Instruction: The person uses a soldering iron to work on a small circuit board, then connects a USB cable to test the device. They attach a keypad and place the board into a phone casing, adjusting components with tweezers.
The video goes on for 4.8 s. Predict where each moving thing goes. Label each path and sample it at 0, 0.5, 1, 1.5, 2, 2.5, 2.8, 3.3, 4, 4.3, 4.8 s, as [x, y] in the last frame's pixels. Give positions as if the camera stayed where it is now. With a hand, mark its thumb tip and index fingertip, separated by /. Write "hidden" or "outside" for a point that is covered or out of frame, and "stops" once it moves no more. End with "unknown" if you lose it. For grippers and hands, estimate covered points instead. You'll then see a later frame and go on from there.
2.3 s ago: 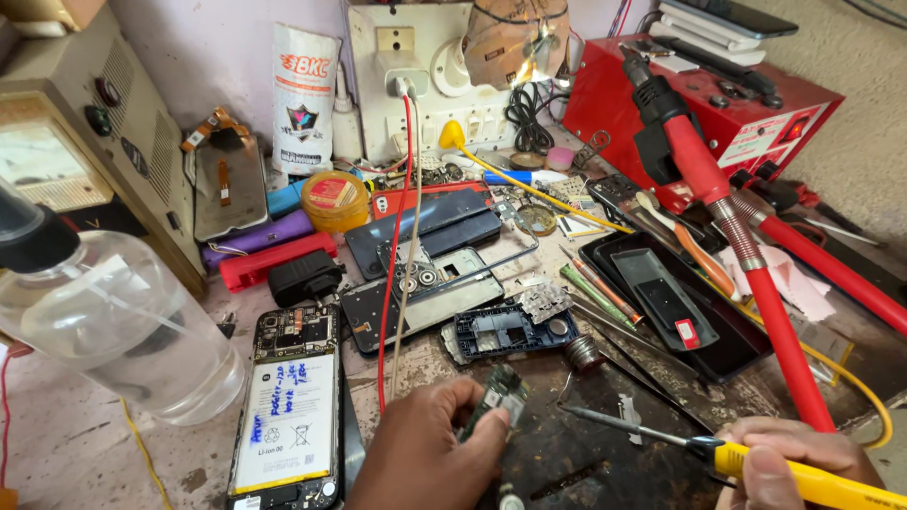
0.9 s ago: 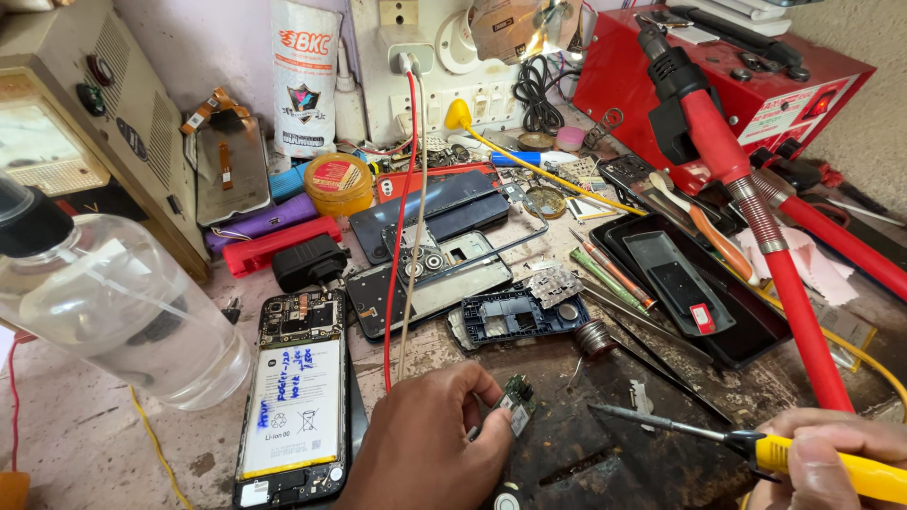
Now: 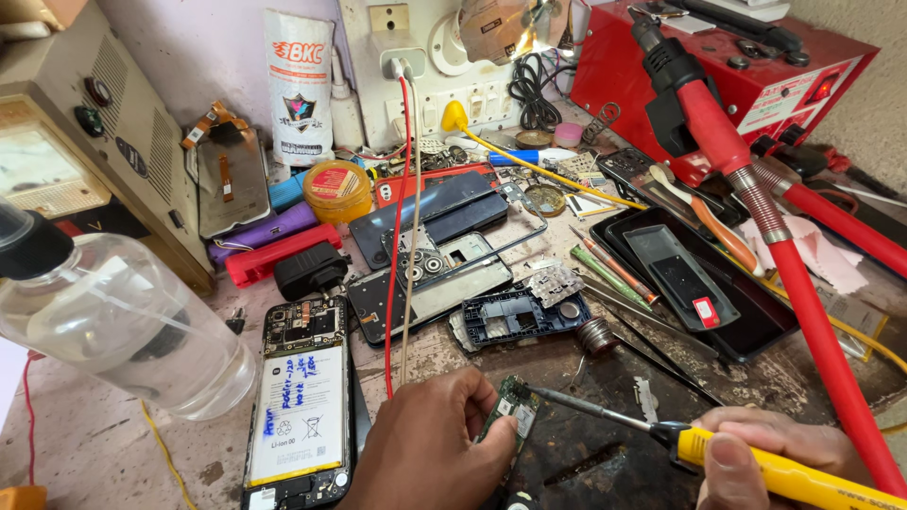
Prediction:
yellow soldering iron: [701, 446] [685, 446] [681, 453] [681, 456] [676, 456] [678, 453] [685, 454] [686, 451] [682, 450] [682, 451] [688, 455]
right hand: [724, 433]/[728, 424] [699, 437]/[716, 426] [694, 446]/[717, 435] [698, 447]/[729, 436] [694, 447]/[730, 437] [698, 447]/[728, 436] [693, 439]/[709, 434] [701, 442]/[711, 438] [696, 447]/[710, 439] [696, 444]/[705, 435] [710, 448]/[724, 439]

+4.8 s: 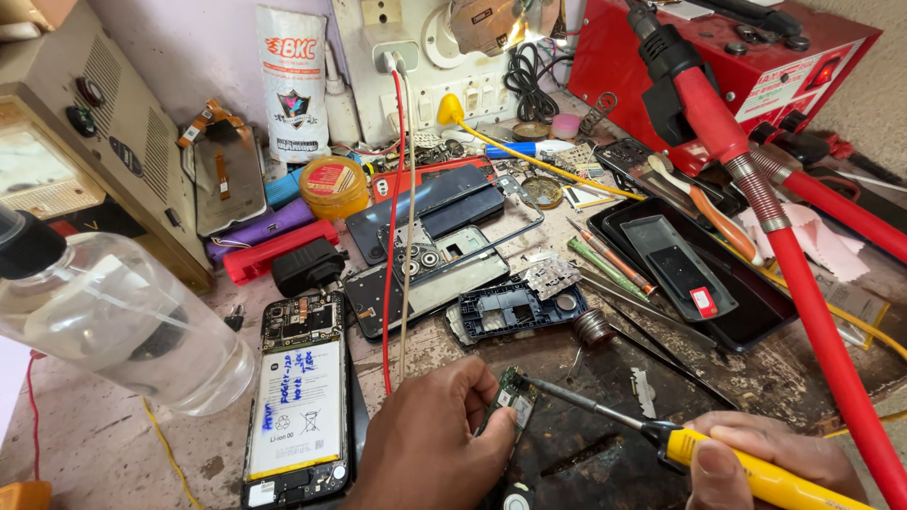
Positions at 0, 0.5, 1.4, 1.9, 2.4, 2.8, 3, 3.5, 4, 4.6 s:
yellow soldering iron: [686, 448] [683, 444] [681, 444] [674, 443] [671, 440] [672, 445] [675, 445] [667, 442] stops
right hand: [708, 440]/[722, 431] [703, 435]/[728, 441] [710, 431]/[733, 442] [703, 436]/[730, 442] [700, 431]/[727, 437] [697, 437]/[721, 439] stops

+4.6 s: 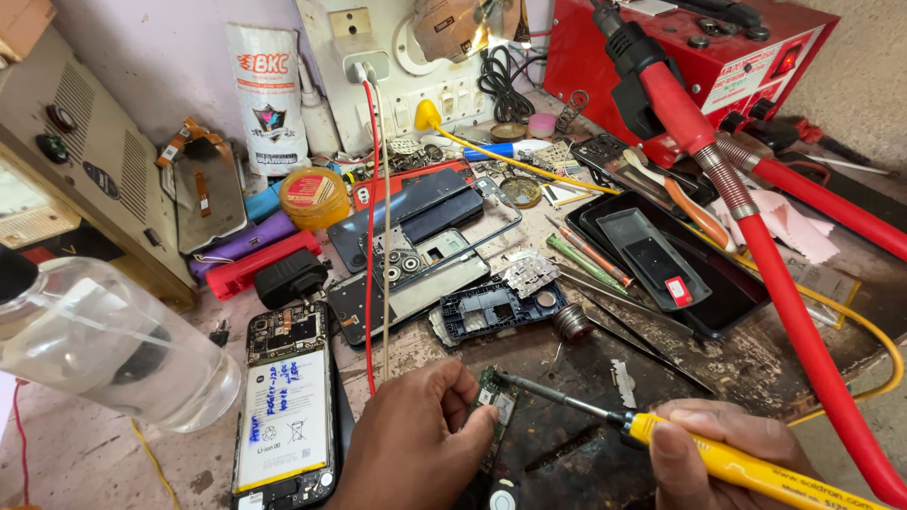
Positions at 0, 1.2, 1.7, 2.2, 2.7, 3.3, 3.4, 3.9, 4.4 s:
yellow soldering iron: [646, 429] [588, 420] [668, 392] [665, 397] [730, 427] [643, 424] [643, 422] [754, 294] [654, 43]
small green phone circuit board with screen: [495, 402] [506, 474] [505, 398] [454, 373] [444, 374] [438, 378] [440, 376] [454, 369] [464, 366]
left hand: [490, 417]/[468, 413] [514, 484]/[500, 433] [442, 459]/[491, 330] [487, 430]/[503, 365] [461, 412]/[468, 379] [459, 417]/[426, 432] [454, 419]/[423, 433] [485, 404]/[500, 368] [499, 399]/[504, 375]
right hand: [671, 426]/[703, 427] outside/[601, 429] [546, 455]/[680, 381] [636, 442]/[685, 377] [761, 427]/[753, 412] [688, 385]/[705, 398] [687, 383]/[707, 399] [793, 297]/[797, 301] [611, 59]/[646, 51]

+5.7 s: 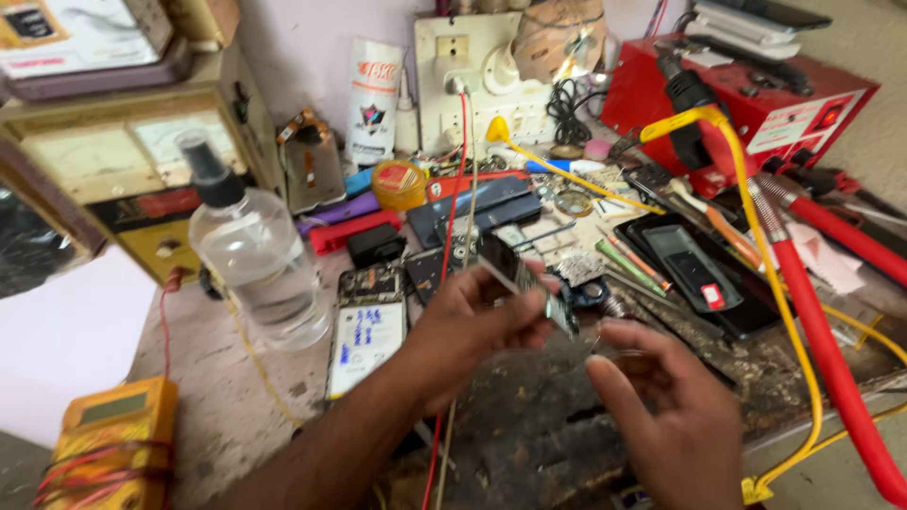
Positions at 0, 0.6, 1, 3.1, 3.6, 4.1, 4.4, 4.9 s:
small green phone circuit board with screen: [527, 283] [509, 291] [532, 313] [582, 372] [625, 279] [618, 283] [624, 286] [626, 289]
red USB cable with white plugs: [445, 266] [445, 266] [460, 246] [526, 278] [510, 265] [520, 228] [525, 230] [530, 230]
left hand: [528, 295]/[534, 274] [507, 304]/[531, 279] [525, 324]/[563, 283] [585, 335]/[636, 308] [611, 277]/[635, 251] [627, 292]/[628, 254] [629, 299]/[633, 259] [635, 311]/[640, 266]
right hand: [599, 386]/[609, 351] [453, 496]/[472, 488] [502, 466]/[510, 462] [828, 473]/[835, 432] [694, 364]/[679, 330] [699, 348]/[663, 347] [696, 352]/[661, 358] [702, 355]/[668, 360]

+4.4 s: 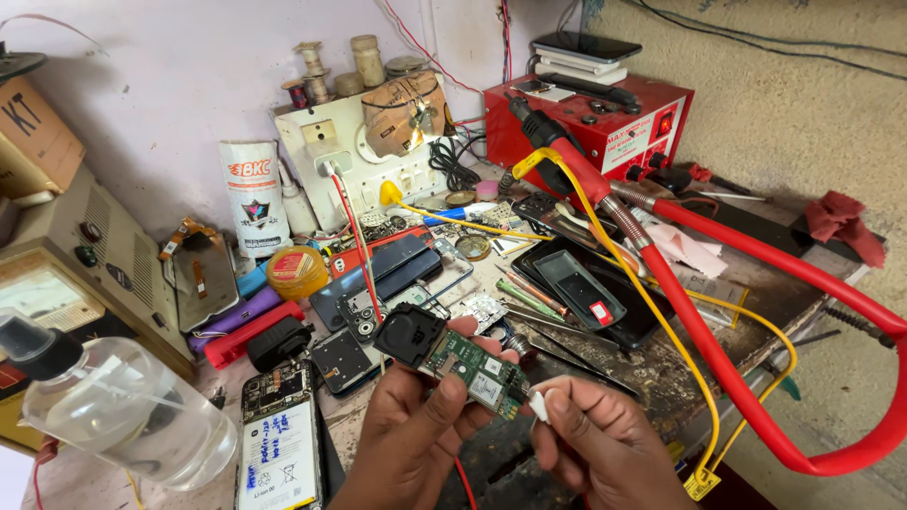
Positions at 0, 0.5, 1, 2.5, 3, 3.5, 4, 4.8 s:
small green phone circuit board with screen: [453, 360] [456, 362] [463, 362] [471, 374] [456, 366] [440, 356] [447, 362] [432, 365]
red USB cable with white plugs: [378, 317] [384, 317] [391, 317] [401, 320] [381, 324] [341, 358] stops
flat black phone battery: [580, 290] [580, 290] [580, 290] [580, 290] [580, 290] [557, 262] [545, 246] [417, 353]
left hand: [451, 376]/[464, 327] [461, 386]/[472, 332] [466, 388]/[476, 332] [495, 409]/[489, 350] [478, 394]/[472, 337] [452, 380]/[459, 341] [457, 385]/[469, 348] [426, 381]/[456, 347]
right hand: [554, 395]/[530, 408] [559, 396]/[534, 409] [561, 394]/[537, 414] [558, 428]/[550, 392] [557, 398]/[547, 362] [582, 304]/[534, 267] [554, 247]/[543, 220] [477, 335]/[449, 307]

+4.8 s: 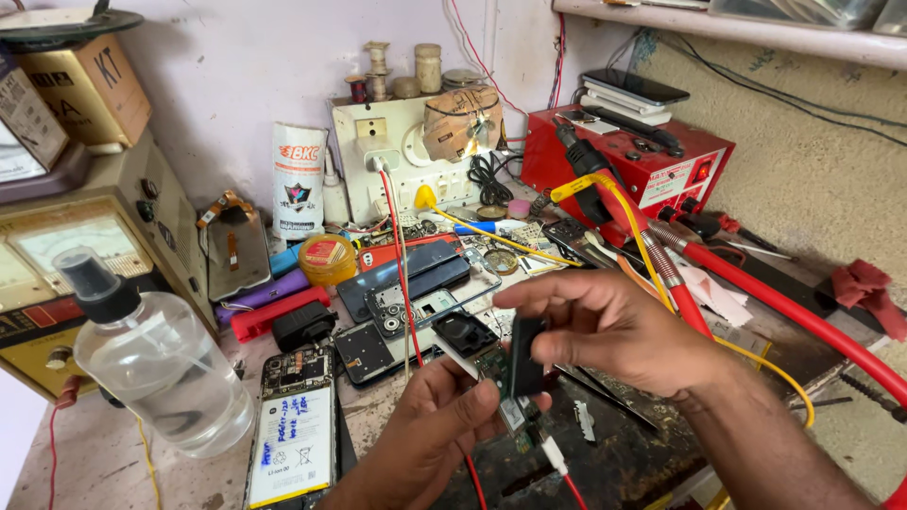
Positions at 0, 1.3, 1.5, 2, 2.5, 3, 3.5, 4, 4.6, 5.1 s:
small green phone circuit board with screen: [490, 371] [483, 365] [476, 353] [476, 356] [501, 357] [501, 359] [502, 366] [496, 364] [493, 366] [491, 369]
flat black phone battery: [527, 354] [504, 370] [496, 363] hidden hidden hidden hidden hidden hidden hidden
left hand: [488, 385]/[510, 358] [468, 368]/[485, 353] [468, 351]/[481, 342] [492, 366]/[487, 365] [494, 370]/[492, 355] [505, 390]/[499, 368] [510, 332]/[481, 305] [440, 329]/[455, 341] [494, 389]/[497, 375] [493, 389]/[492, 385]
right hand: [539, 348]/[514, 317] [500, 366]/[482, 332] [494, 372]/[477, 331] [488, 381]/[490, 374] [520, 380]/[505, 379] [521, 391]/[506, 382] [518, 396]/[502, 384] [514, 392]/[499, 379] [512, 398]/[497, 387] [506, 401]/[493, 390]

